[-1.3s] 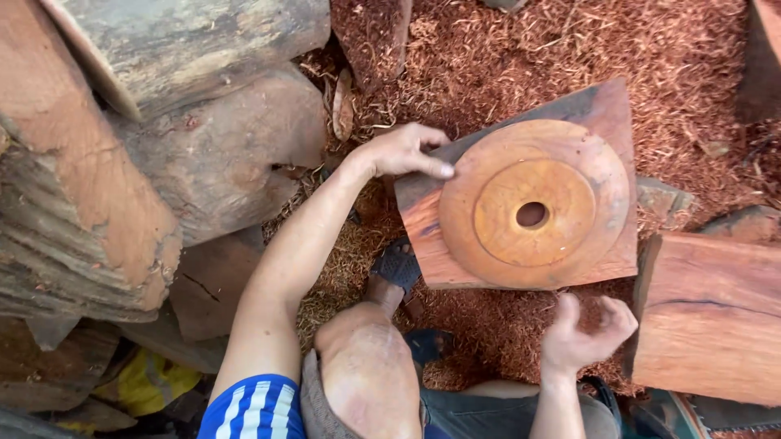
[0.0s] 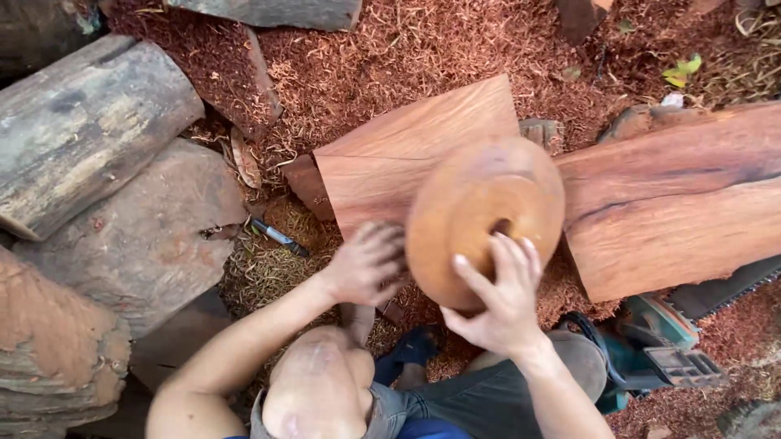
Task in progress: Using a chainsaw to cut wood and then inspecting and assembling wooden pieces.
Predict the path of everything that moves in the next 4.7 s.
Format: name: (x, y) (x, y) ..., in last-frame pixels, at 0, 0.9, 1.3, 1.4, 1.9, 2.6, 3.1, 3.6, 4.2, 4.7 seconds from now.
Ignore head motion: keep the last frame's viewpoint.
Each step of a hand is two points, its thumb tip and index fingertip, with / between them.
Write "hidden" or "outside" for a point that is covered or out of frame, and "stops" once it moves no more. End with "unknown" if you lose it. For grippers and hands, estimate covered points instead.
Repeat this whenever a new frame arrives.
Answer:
round wooden disc with center hole: (486, 222) (425, 198) (433, 197) (436, 197) (438, 204) (454, 208) (460, 224) (449, 239) (431, 229) (436, 215)
angular reddish wood slab: (421, 171) (437, 189) (447, 187) (451, 185) (450, 192) (444, 201) (445, 214) (441, 229) (434, 217) (430, 205)
left hand: (390, 262)/(398, 245) (415, 162)/(421, 111) (422, 153)/(430, 112) (427, 151)/(433, 109) (410, 147)/(419, 108) (384, 137)/(394, 133) (391, 169)/(402, 166) (391, 180)/(401, 174) (379, 166)/(388, 157) (304, 167)/(320, 163)
right hand: (450, 304)/(465, 256) (482, 262)/(527, 234) (488, 263)/(532, 229) (492, 262)/(534, 228) (456, 300)/(459, 280) (476, 281)/(471, 271) (488, 293)/(482, 288) (478, 312)/(476, 301) (463, 306)/(460, 294) (487, 290)/(486, 277)

